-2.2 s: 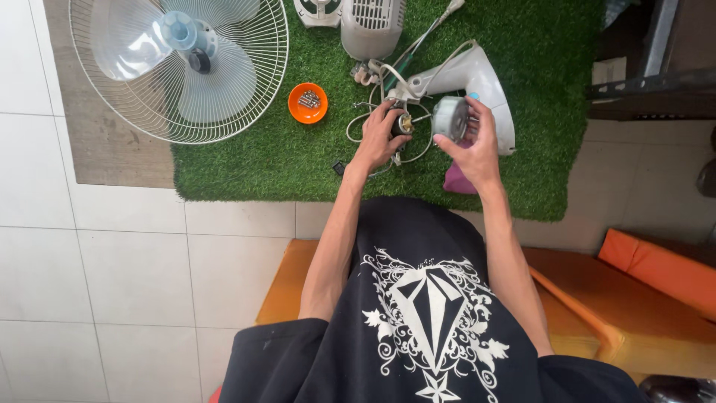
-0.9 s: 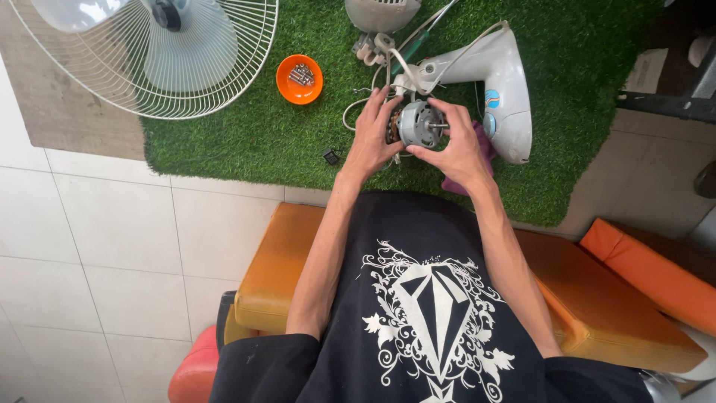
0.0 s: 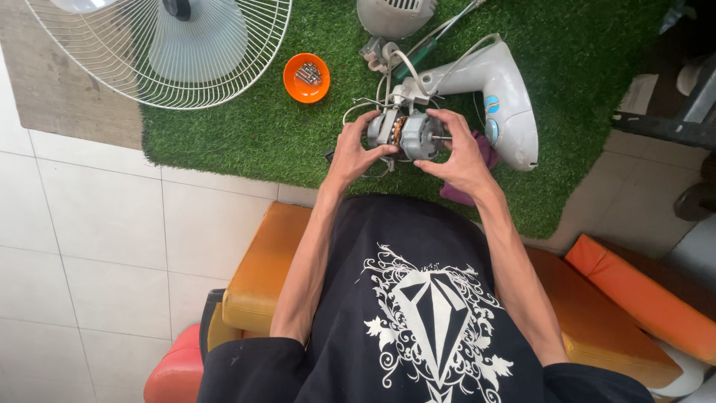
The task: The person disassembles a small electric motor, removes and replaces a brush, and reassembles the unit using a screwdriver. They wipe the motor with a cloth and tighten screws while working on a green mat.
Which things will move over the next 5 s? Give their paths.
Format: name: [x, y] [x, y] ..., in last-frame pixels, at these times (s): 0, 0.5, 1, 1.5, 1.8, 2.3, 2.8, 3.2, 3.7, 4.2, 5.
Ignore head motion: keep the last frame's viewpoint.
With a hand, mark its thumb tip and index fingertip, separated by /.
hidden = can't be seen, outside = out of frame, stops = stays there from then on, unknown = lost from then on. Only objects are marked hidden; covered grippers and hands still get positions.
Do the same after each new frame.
round grey metal motor end cover: [421, 137] [430, 150] [435, 153] [431, 155] [427, 157] [455, 157] [443, 140] stops
fan motor with copper windings: [387, 130] [394, 142] [401, 141] [404, 139] [399, 143] [384, 123] [386, 125] [383, 121] [379, 121] [382, 125] [384, 125]
left hand: [397, 152]/[376, 112] [370, 152]/[363, 143] [403, 160]/[385, 132] [413, 161]/[382, 120] [404, 163]/[378, 124] [375, 129]/[363, 110] [370, 120]/[363, 109] [361, 112]/[359, 110] [382, 132]/[370, 116] [364, 119]/[368, 116] [369, 117]/[369, 114]
right hand: [418, 166]/[430, 112] [419, 173]/[437, 129] [422, 182]/[440, 132] [410, 177]/[436, 135] [408, 178]/[436, 133] [436, 173]/[474, 137] [396, 163]/[421, 116] [386, 149]/[409, 112] [394, 152]/[410, 111] [377, 157]/[403, 115] [373, 154]/[401, 116]

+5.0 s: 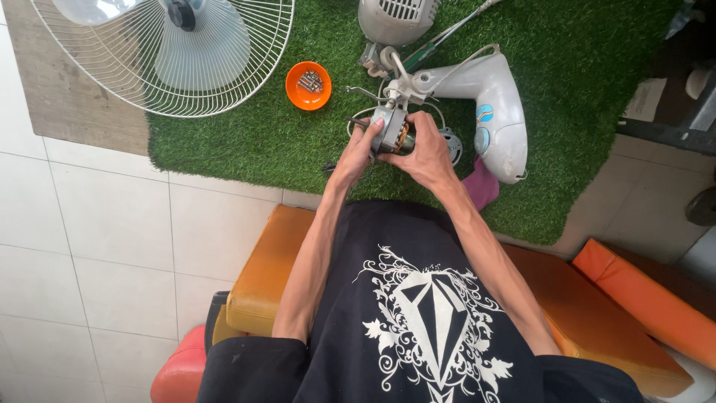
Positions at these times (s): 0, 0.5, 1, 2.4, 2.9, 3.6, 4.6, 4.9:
long silver bolt: hidden hidden hidden hidden [310, 79] [401, 131] [391, 129] [383, 126]
left hand: [376, 122]/[376, 118] [376, 119]/[377, 112] [356, 126]/[375, 124] [378, 138]/[373, 127] [388, 136]/[372, 105] [394, 139]/[399, 115] [388, 146]/[398, 110] [389, 146]/[397, 109]
right hand: [379, 158]/[408, 121] [380, 156]/[409, 117] [381, 158]/[398, 113] [305, 94]/[306, 83] [307, 85]/[314, 77] [405, 135]/[412, 134] [393, 128]/[400, 127] [381, 128]/[388, 126]

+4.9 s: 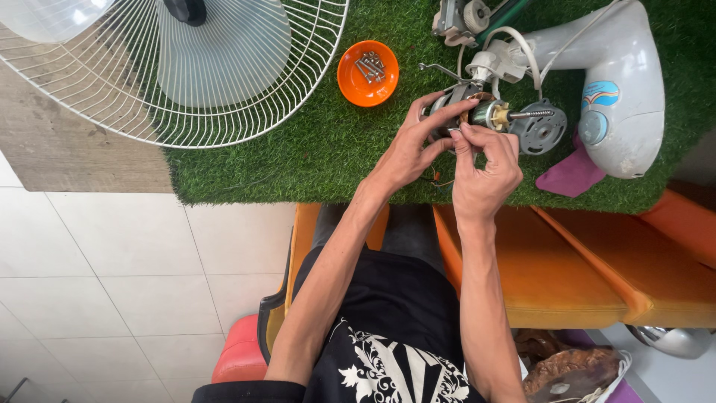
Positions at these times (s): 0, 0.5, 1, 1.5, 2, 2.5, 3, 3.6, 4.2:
fan motor with copper windings: [465, 112] [464, 112] [465, 115] [465, 113] [464, 116] [469, 110] [470, 118] [455, 121] [462, 127]
left hand: [454, 145]/[470, 101] [451, 145]/[471, 102] [456, 146]/[468, 100] [435, 137]/[435, 122] [433, 134]/[432, 122] [428, 139]/[424, 125] [433, 138]/[431, 115] [422, 136]/[421, 127] [425, 141]/[425, 131]
right hand: [452, 132]/[461, 129] [448, 136]/[456, 132] [457, 149]/[452, 131] [460, 152]/[459, 128] [459, 155]/[486, 124] [358, 72]/[367, 62] [351, 61]/[363, 58] [478, 177]/[478, 172] [487, 171]/[493, 164]

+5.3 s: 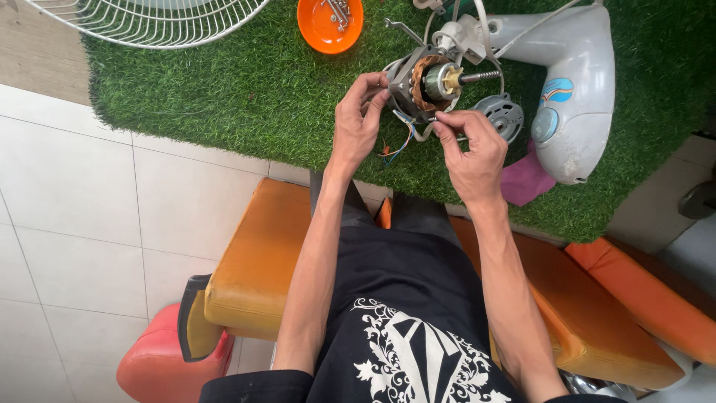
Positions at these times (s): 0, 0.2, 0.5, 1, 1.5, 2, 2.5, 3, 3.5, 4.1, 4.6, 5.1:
green-handled screwdriver: outside outside outside outside outside outside outside outside [665, 1] [509, 136] [507, 143] [510, 137]
long silver bolt: [431, 119] [431, 119] [427, 119] [426, 117] hidden hidden hidden hidden hidden [417, 105] stops
left hand: [387, 91]/[387, 82] [387, 92]/[386, 83] [387, 93]/[387, 81] [386, 92]/[387, 81] [387, 90]/[388, 80] [387, 91]/[390, 81] [394, 91]/[395, 80] [390, 91]/[393, 81] [390, 90]/[391, 81] [392, 107]/[398, 92] stops
right hand: [434, 125]/[442, 116] [434, 123]/[442, 117] [430, 124]/[438, 120] [433, 141]/[433, 121] [426, 134]/[430, 121] [475, 101]/[477, 108] outside outside [696, 38]/outside [555, 157]/[561, 152] [552, 167]/[557, 163] [543, 157]/[572, 143]

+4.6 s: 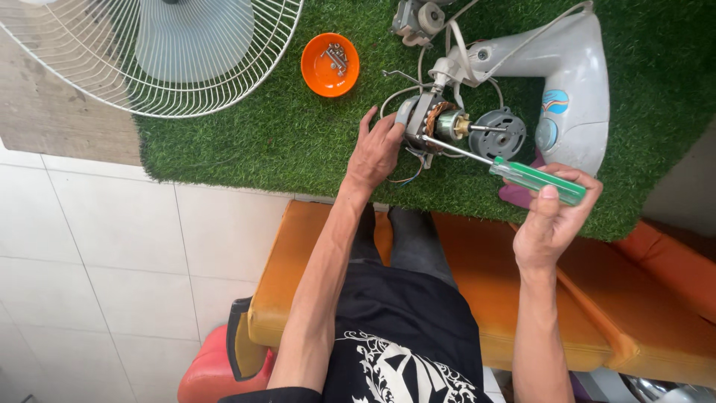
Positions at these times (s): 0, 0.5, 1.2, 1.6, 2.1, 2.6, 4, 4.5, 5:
green-handled screwdriver: [507, 169] [507, 167] [505, 155] [507, 159] [506, 153] [506, 163] [507, 166] [509, 162] [505, 154]
right hand: [552, 191]/[560, 183] [539, 185]/[569, 167] [533, 165]/[547, 154] [529, 171]/[551, 153] [543, 154]/[567, 135] [531, 172]/[568, 155] [548, 170]/[562, 176] [542, 169]/[558, 166] [531, 158]/[557, 152]

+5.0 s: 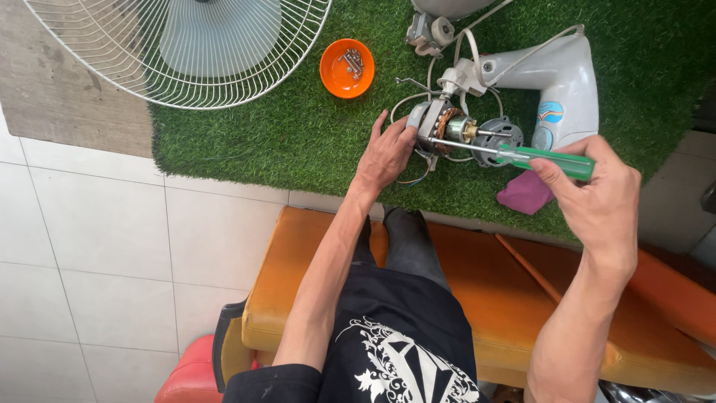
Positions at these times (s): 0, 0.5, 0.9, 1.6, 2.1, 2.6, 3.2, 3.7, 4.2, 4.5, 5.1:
small metal nut: hidden hidden hidden hidden hidden [404, 116] [417, 139] stops
left hand: [410, 142]/[414, 126] [410, 141]/[413, 121] [380, 102]/[374, 90] [365, 59]/[354, 53] [357, 57]/[345, 53] [403, 123]/[400, 114] [412, 144]/[415, 137] [414, 143]/[414, 139] [415, 142]/[414, 139] [415, 145]/[413, 137] [412, 145]/[410, 135]
right hand: [535, 159]/[556, 156] [541, 149]/[569, 150] [555, 140]/[571, 163] [558, 158]/[569, 182] [557, 163]/[566, 181] [559, 164]/[567, 181] [555, 167]/[563, 183] [555, 167]/[564, 184] [556, 167]/[564, 184] [555, 175]/[571, 173] [553, 180]/[570, 176]

